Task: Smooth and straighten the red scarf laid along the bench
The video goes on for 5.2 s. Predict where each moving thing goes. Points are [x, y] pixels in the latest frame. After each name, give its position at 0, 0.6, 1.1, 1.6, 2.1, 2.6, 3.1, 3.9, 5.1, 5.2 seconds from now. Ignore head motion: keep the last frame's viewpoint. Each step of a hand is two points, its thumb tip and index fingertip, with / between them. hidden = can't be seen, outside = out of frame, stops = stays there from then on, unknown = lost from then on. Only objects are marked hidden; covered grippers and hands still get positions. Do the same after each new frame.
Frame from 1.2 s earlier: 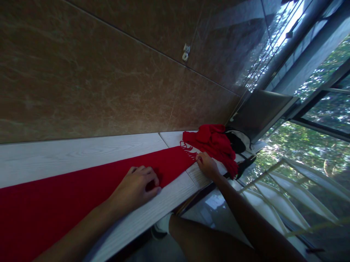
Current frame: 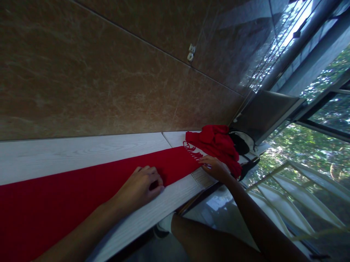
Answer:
red fringed scarf: [83, 193] [83, 192] [81, 193] [81, 193] [75, 195] [76, 195] [75, 195] [80, 194] stops
left hand: [161, 187]/[161, 189] [160, 185]/[161, 187] [160, 190]/[162, 189] [161, 187]/[160, 189] [160, 182]/[161, 184] [160, 181]/[160, 183] [161, 187]/[161, 184] [162, 190]/[162, 189] [165, 189]/[168, 173] [165, 186]/[169, 174]
right hand: [202, 165]/[196, 165] [203, 165]/[200, 167] [201, 163]/[201, 167] [194, 163]/[192, 162] [170, 182]/[168, 181] [165, 182]/[162, 173] [193, 171]/[181, 158] [204, 161]/[197, 151] stops

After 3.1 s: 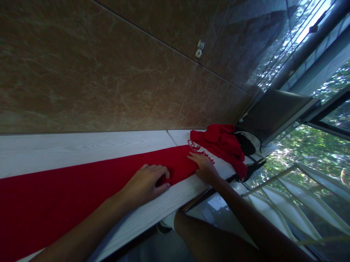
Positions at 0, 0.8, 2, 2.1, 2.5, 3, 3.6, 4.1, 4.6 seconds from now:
red fringed scarf: [85, 188] [89, 187] [88, 188] [88, 188] [89, 187] [91, 186] [89, 187] [79, 191] [43, 204]
left hand: [167, 184]/[166, 181] [167, 186]/[167, 186] [171, 186]/[174, 171] [171, 183]/[174, 171] [171, 184]/[175, 172] [171, 184]/[174, 171] [171, 187]/[174, 171] [170, 185]/[172, 169] [149, 162]/[146, 150]
right hand: [198, 169]/[186, 157] [209, 160]/[202, 150] [209, 159]/[204, 150] [210, 159]/[205, 149] [211, 161]/[203, 151] [216, 156]/[211, 146] [192, 158]/[188, 151] [192, 158]/[189, 151] [154, 175]/[154, 157]

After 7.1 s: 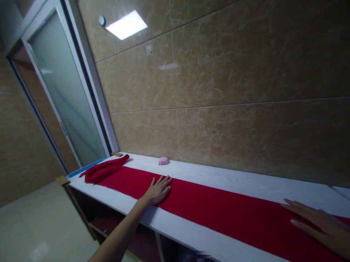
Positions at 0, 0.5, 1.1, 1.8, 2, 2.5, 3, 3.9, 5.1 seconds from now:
red fringed scarf: [197, 202] [202, 206] [207, 206] [224, 212] [231, 213] [237, 219] [232, 215] [209, 206] [215, 209]
left hand: [169, 186]/[171, 179] [173, 187]/[175, 178] [186, 192]/[185, 182] [204, 196]/[200, 184] [226, 199]/[223, 186] [252, 192]/[250, 183] [251, 192]/[252, 188] [250, 195]/[250, 197] [247, 193]/[248, 195]

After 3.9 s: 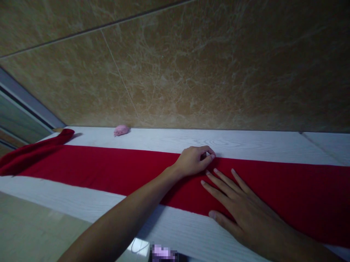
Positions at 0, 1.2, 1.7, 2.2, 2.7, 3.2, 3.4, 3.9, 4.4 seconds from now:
red fringed scarf: [161, 179] [170, 180] [184, 184] [188, 186] stops
right hand: [208, 214]/[200, 183] [223, 184]/[217, 164] [225, 184]/[221, 163] [228, 183]/[224, 162] stops

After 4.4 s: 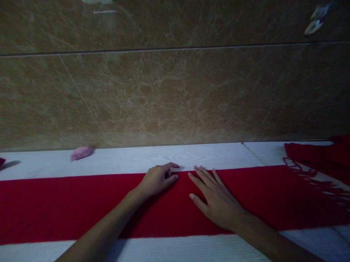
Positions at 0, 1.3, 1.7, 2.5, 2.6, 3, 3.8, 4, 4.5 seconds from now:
red fringed scarf: [156, 206] [155, 206] [155, 205] [153, 205] [153, 205] [153, 206] [158, 205] [159, 206] [176, 201]
left hand: [176, 176]/[179, 168] [176, 176]/[179, 172] [195, 202]/[197, 172] [194, 200]/[196, 175] [194, 200]/[196, 175] [195, 203]/[189, 173] [196, 203]/[187, 171] [194, 203]/[186, 172] [187, 195]/[186, 171]
right hand: [191, 195]/[188, 176] [190, 196]/[188, 177] [192, 196]/[189, 177] [193, 197]/[189, 179] [192, 197]/[189, 178] [199, 196]/[194, 177] [202, 194]/[198, 173] [192, 201]/[188, 179] [194, 207]/[190, 180]

